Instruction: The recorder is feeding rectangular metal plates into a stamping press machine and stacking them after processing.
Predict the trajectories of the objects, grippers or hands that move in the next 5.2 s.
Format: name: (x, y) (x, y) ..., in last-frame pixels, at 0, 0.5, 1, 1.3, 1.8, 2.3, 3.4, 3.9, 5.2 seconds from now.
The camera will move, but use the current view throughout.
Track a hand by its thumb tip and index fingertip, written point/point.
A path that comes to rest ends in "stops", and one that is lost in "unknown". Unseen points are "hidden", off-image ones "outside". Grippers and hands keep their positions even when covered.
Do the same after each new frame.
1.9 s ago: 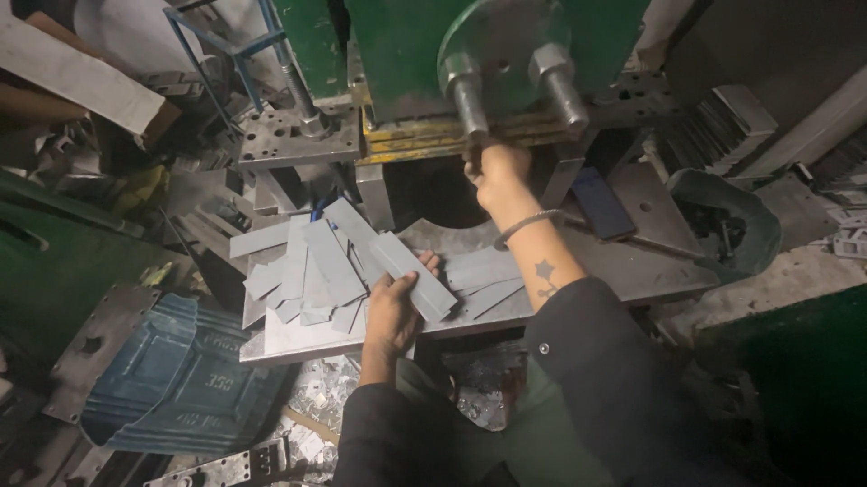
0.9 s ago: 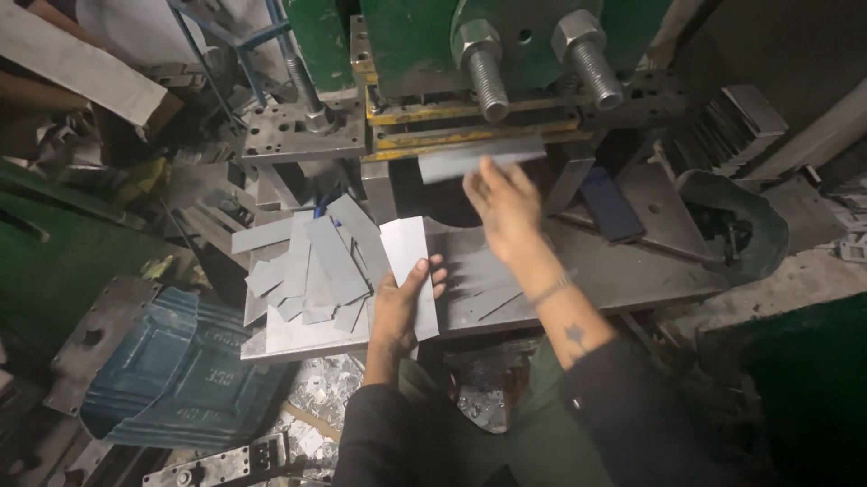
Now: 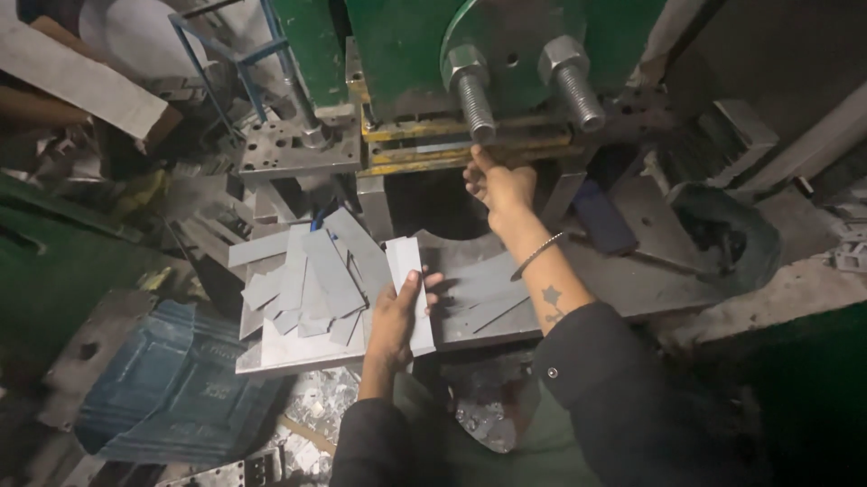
bunch of grey metal plates: (410, 294) (410, 289) (406, 290) (386, 284) (403, 291) (403, 290) (406, 297) (415, 295) (403, 295)
grey metal plate: (470, 145) (467, 148) (467, 153) (503, 271) (511, 272) hidden hidden hidden hidden
grey metal plate: hidden hidden hidden (409, 280) (454, 239) (460, 151) (469, 151) (471, 156) hidden
left hand: (413, 274)/(422, 276) (407, 282)/(412, 273) (406, 282)/(410, 271) (396, 280)/(399, 276) (408, 278)/(407, 271) (407, 275)/(406, 261) (395, 279)/(406, 266) (411, 286)/(409, 270) (411, 279)/(411, 267)
right hand: (477, 150)/(482, 165) (478, 155)/(483, 163) (482, 164)/(484, 160) (503, 272)/(504, 286) (456, 239)/(462, 242) (469, 159)/(472, 160) (479, 151)/(485, 161) (487, 160)/(489, 163) (472, 182)/(477, 183)

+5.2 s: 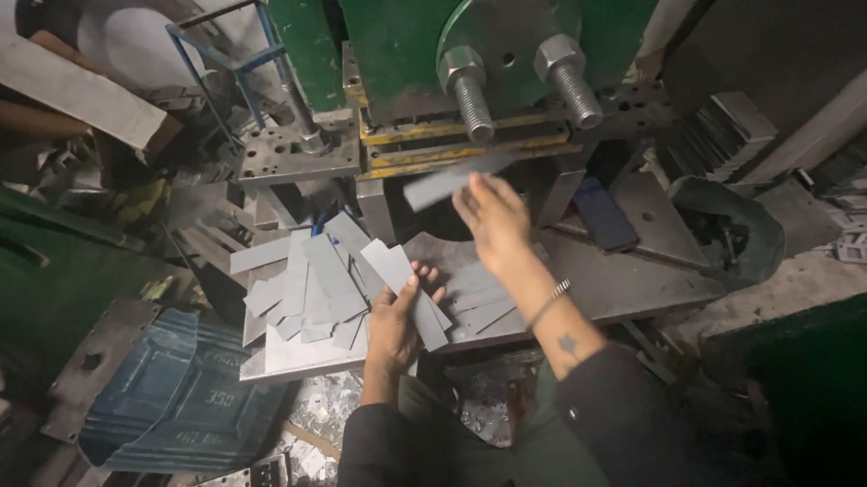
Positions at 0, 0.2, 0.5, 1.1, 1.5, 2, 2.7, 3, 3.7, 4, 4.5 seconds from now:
bunch of grey metal plates: (406, 292) (404, 292) (403, 294) (410, 293) (413, 288) (412, 285) (436, 297) (433, 294) (414, 292) stops
grey metal plate: (458, 179) (462, 148) (467, 148) (470, 145) (470, 150) (483, 159) (498, 268) stops
left hand: (415, 276)/(414, 265) (413, 278)/(412, 266) (410, 278)/(410, 264) (402, 282)/(404, 260) (413, 291)/(408, 266) (410, 278)/(407, 277) (437, 293)/(432, 286) (438, 298)/(436, 289) (412, 283)/(412, 275) (410, 283)/(423, 274) (424, 287)/(422, 279)
right hand: (473, 178)/(479, 180) (472, 153)/(475, 154) (480, 148)/(487, 157) (483, 145)/(490, 160) (483, 152)/(490, 161) (493, 164)/(496, 165) (446, 284)/(447, 279) (449, 284)/(448, 278) (461, 299)/(457, 304) stops

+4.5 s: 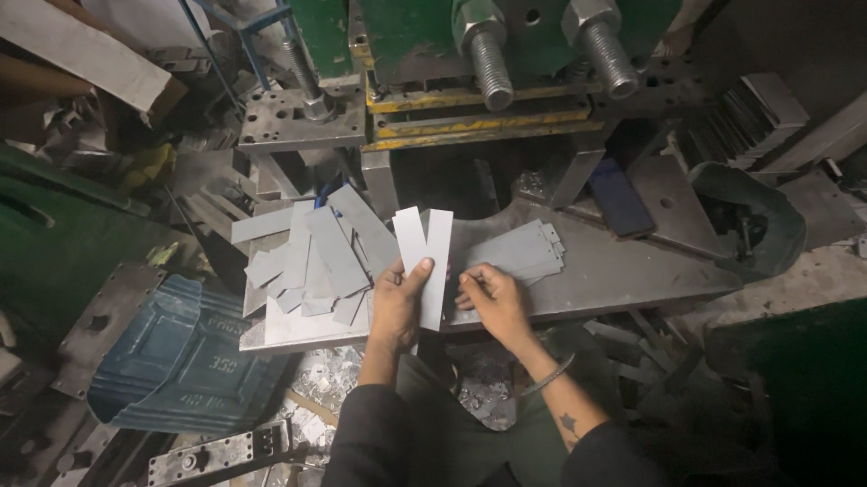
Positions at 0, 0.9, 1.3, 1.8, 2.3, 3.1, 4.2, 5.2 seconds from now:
grey metal plate: (436, 268) (436, 264) (436, 263) (473, 118) (473, 114) (479, 120) (503, 238) hidden
grey metal plate: hidden hidden hidden hidden hidden hidden (431, 261) (476, 113)
left hand: (427, 262)/(426, 254) (417, 259)/(418, 250) (420, 259)/(417, 245) (406, 252)/(410, 240) (405, 252)/(409, 239) (414, 258)/(413, 243) (431, 263)/(416, 247) (402, 250)/(405, 239)
right hand: (462, 278)/(458, 281) (464, 256)/(461, 263) (442, 257)/(444, 251) (490, 125)/(505, 122) (482, 117)/(496, 127) (493, 122)/(503, 126) (441, 260)/(445, 257) (493, 120)/(495, 121)

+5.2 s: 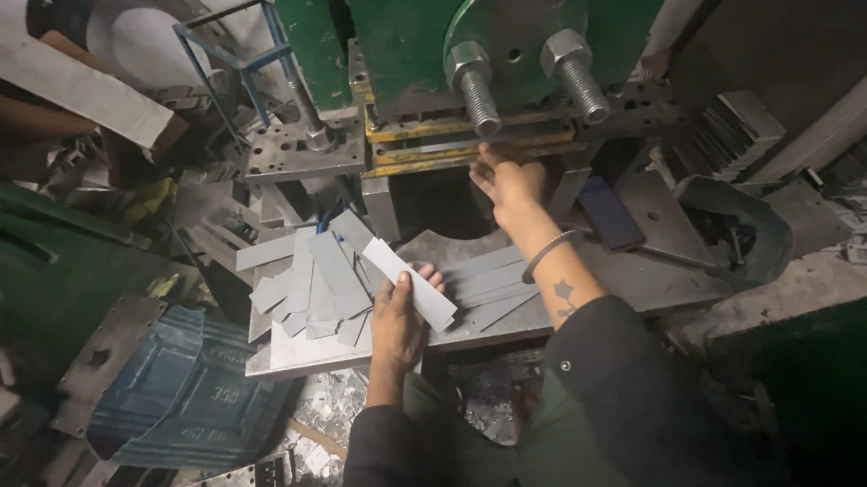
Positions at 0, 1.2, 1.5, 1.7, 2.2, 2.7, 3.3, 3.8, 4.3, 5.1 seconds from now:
grey metal plate: (470, 145) (470, 149) (491, 228) (493, 264) hidden hidden hidden hidden hidden hidden
grey metal plate: hidden hidden hidden (426, 271) (480, 156) (481, 143) (475, 151) (471, 143) (475, 143) (479, 152)
left hand: (402, 274)/(405, 264) (410, 286)/(404, 273) (410, 283)/(402, 269) (423, 280)/(412, 270) (410, 270)/(422, 265) (411, 269)/(423, 264) (410, 268)/(423, 264) (413, 282)/(411, 266) (415, 286)/(412, 266) (416, 293)/(407, 264)
right hand: (486, 150)/(488, 151) (485, 159)/(489, 156) (498, 233)/(502, 239) (485, 263)/(486, 276) (481, 170)/(491, 171) (478, 151)/(476, 157) (475, 144)/(476, 151) (480, 142)/(478, 158) (480, 145)/(486, 159) (483, 147)/(486, 150)

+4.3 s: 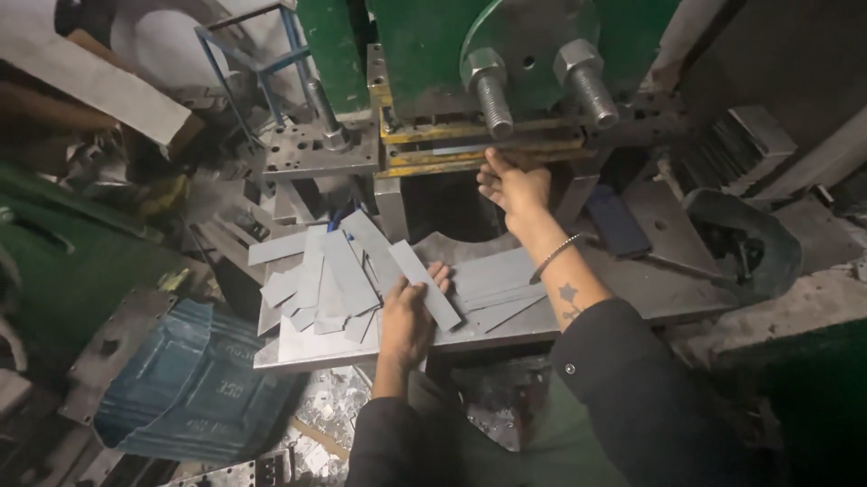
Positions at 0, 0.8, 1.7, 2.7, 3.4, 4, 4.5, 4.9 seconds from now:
grey metal plate: (485, 147) (488, 157) (483, 150) (500, 266) stops
grey metal plate: (424, 285) (423, 287) (423, 282) (425, 275) (478, 153) stops
left hand: (422, 286)/(419, 267) (423, 293)/(414, 265) (420, 282)/(414, 263) (425, 278)/(413, 263) (402, 269)/(418, 259) stops
right hand: (490, 149)/(494, 164) (492, 152)/(495, 155) (497, 158)/(494, 156) (506, 266)/(504, 280) (486, 163)/(491, 160) (493, 152)/(496, 161) (495, 154)/(504, 160) (499, 162)/(503, 157)

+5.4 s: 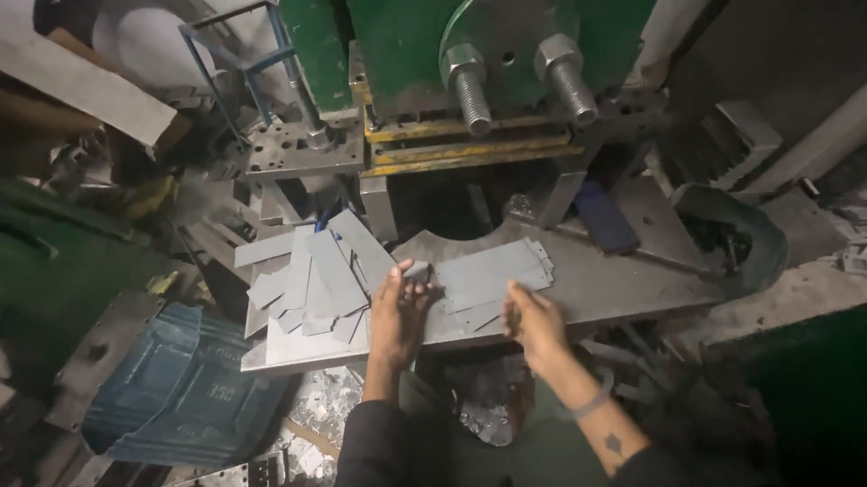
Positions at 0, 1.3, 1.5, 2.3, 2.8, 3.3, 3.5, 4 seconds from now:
bunch of grey metal plates: hidden (411, 302) (410, 311) (411, 330) (421, 365) (424, 284) (421, 252) (432, 236)
left hand: (395, 267)/(410, 259) (419, 357)/(402, 324) (417, 357)/(393, 330) (404, 377)/(412, 372) (422, 416)/(428, 403) (419, 272)/(435, 270) (426, 234)/(437, 230) (448, 233)/(438, 230)
right hand: (508, 286)/(505, 304) (484, 419)/(483, 421) (484, 418)/(482, 422) (457, 383)/(449, 385) (426, 378)/(421, 372) (444, 279)/(453, 269) (477, 244)/(481, 239) (467, 215)/(471, 218)

